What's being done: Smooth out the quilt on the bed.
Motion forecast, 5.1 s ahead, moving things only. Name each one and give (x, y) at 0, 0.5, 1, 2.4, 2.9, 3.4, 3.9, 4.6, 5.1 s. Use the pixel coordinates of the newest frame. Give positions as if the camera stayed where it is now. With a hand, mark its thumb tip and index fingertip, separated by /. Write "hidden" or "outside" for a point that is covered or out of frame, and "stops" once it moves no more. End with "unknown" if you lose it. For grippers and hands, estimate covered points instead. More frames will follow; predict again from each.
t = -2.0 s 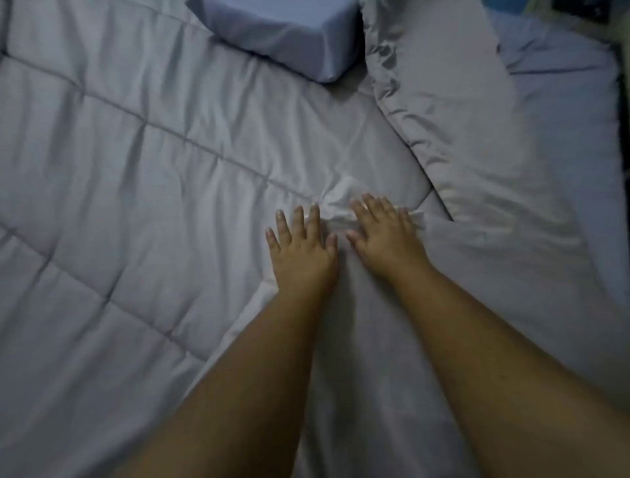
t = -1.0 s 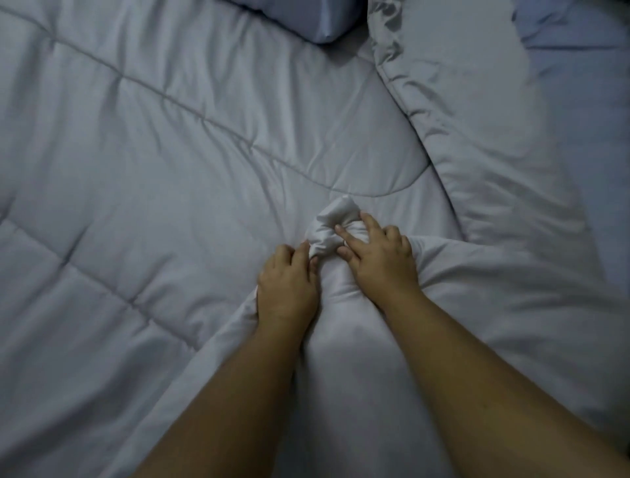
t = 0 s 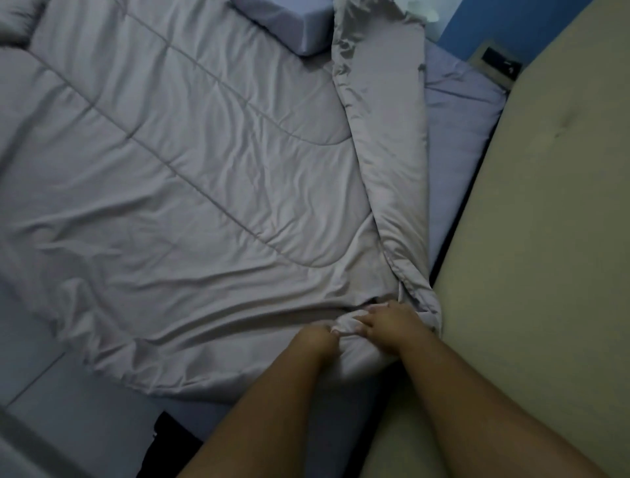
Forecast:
gray quilt: (217, 187) (251, 216) (259, 236) (271, 238) (260, 224) (215, 192) (151, 135) (80, 70) (39, 47)
left hand: (336, 330)/(328, 326) (340, 327)/(335, 302) (338, 334)/(337, 309) (340, 329)/(336, 299) (312, 307)/(298, 281) (225, 273)/(209, 250) (93, 211)/(76, 196) outside outside
right hand: (354, 325)/(352, 316) (356, 342)/(357, 332) (353, 449)/(335, 425) (362, 351)/(380, 335) (326, 309)/(335, 295) (249, 268)/(255, 254) (118, 198)/(137, 193) outside/(19, 129) outside

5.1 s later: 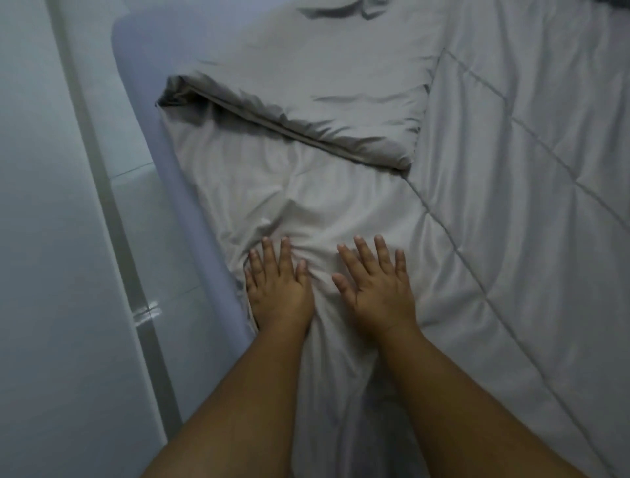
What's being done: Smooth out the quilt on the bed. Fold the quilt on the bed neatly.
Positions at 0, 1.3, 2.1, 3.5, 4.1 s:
gray quilt: (443, 197) (377, 135) (442, 81) stops
left hand: (299, 260)/(279, 235) (196, 150)/(190, 152) (324, 83)/(326, 78) (357, 41)/(381, 36) (353, 57)/(383, 63)
right hand: (336, 275)/(345, 236) (239, 154)/(247, 136) (335, 59)/(350, 47) (370, 38)/(397, 54) (366, 71)/(390, 93)

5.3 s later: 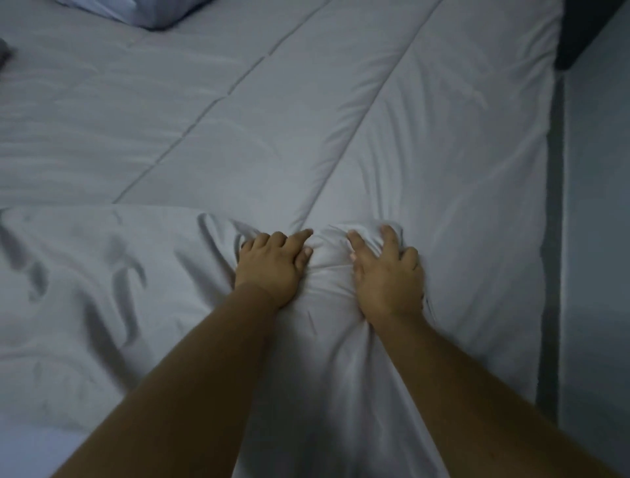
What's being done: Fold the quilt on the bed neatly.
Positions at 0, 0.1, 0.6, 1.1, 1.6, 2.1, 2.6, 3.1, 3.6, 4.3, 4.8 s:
gray quilt: (285, 168) (273, 189) (259, 266) (157, 393) (139, 459) (132, 453) (170, 455) (153, 438) (40, 369) outside outside
left hand: (307, 250)/(307, 230) (309, 283)/(310, 259) (303, 419)/(302, 374) outside outside outside outside outside outside outside outside
right hand: (357, 260)/(355, 244) (361, 295)/(359, 274) (375, 448)/(370, 402) outside outside outside outside outside outside/(41, 468) outside outside

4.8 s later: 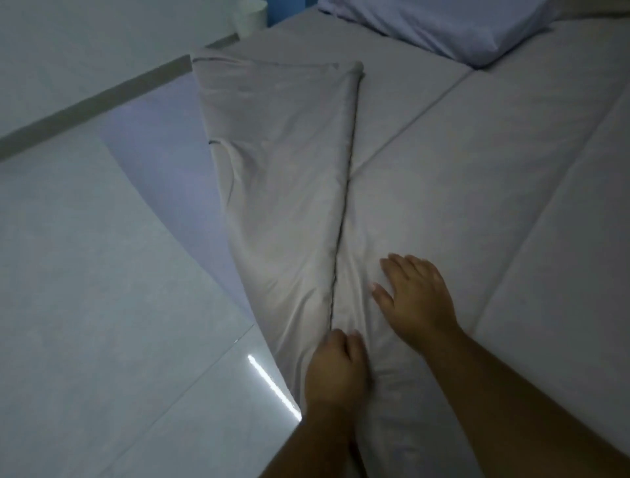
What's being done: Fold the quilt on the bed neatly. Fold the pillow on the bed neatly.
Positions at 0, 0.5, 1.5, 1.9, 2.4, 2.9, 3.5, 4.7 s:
gray quilt: (433, 207) (413, 133) (352, 97) (350, 95) (284, 83) (192, 77) (190, 91) (260, 63)
left hand: (351, 327)/(354, 350) (322, 183)/(317, 199) (323, 78)/(327, 73) (320, 81)/(317, 89) (220, 59)/(219, 76) (102, 115)/(99, 123) (113, 105)/(113, 118) (198, 65)/(194, 81)
right hand: (376, 284)/(388, 270) (353, 183)/(366, 182) (346, 95)/(363, 94) (340, 102)/(353, 104) (237, 95)/(247, 112) (108, 114)/(114, 132) (171, 112)/(179, 119) (228, 65)/(245, 66)

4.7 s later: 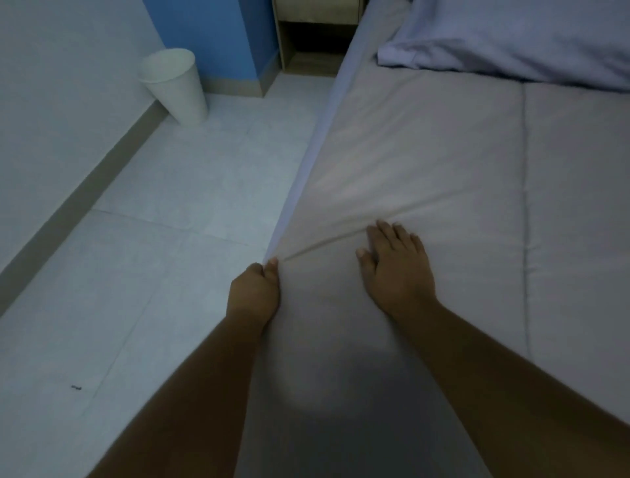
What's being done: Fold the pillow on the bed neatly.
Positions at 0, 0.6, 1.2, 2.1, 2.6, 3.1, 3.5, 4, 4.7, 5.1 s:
gray quilt: (463, 237) (433, 218) (629, 267) (629, 267) (629, 267) outside outside outside outside outside
left hand: (271, 257)/(264, 281) (300, 192)/(296, 206) (305, 123)/(310, 111) outside outside outside outside outside outside outside
right hand: (364, 250)/(372, 226) (341, 201)/(367, 187) (353, 129)/(390, 118) outside outside outside outside outside outside outside

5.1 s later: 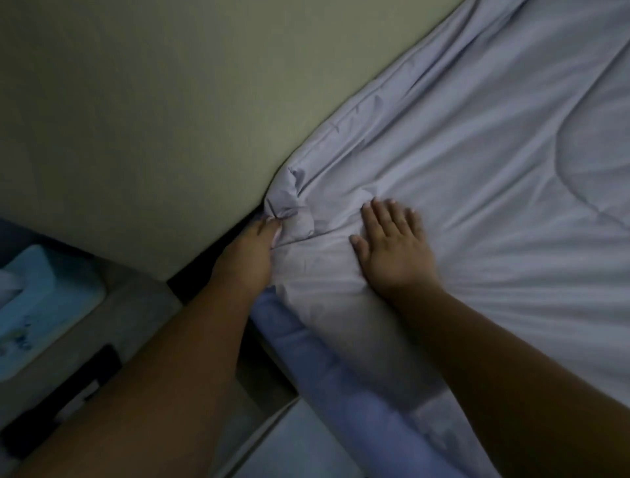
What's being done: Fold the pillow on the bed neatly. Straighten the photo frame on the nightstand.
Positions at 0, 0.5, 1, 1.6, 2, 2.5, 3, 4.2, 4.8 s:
gray quilt: (492, 197) (477, 194) (487, 215) outside stops
left hand: (273, 240)/(277, 221) (224, 246)/(223, 261) (227, 254)/(214, 263) (428, 170)/(374, 152) outside outside outside outside outside
right hand: (356, 234)/(369, 204) (331, 244)/(349, 217) (323, 250)/(340, 218) (551, 184)/(575, 139) outside unknown

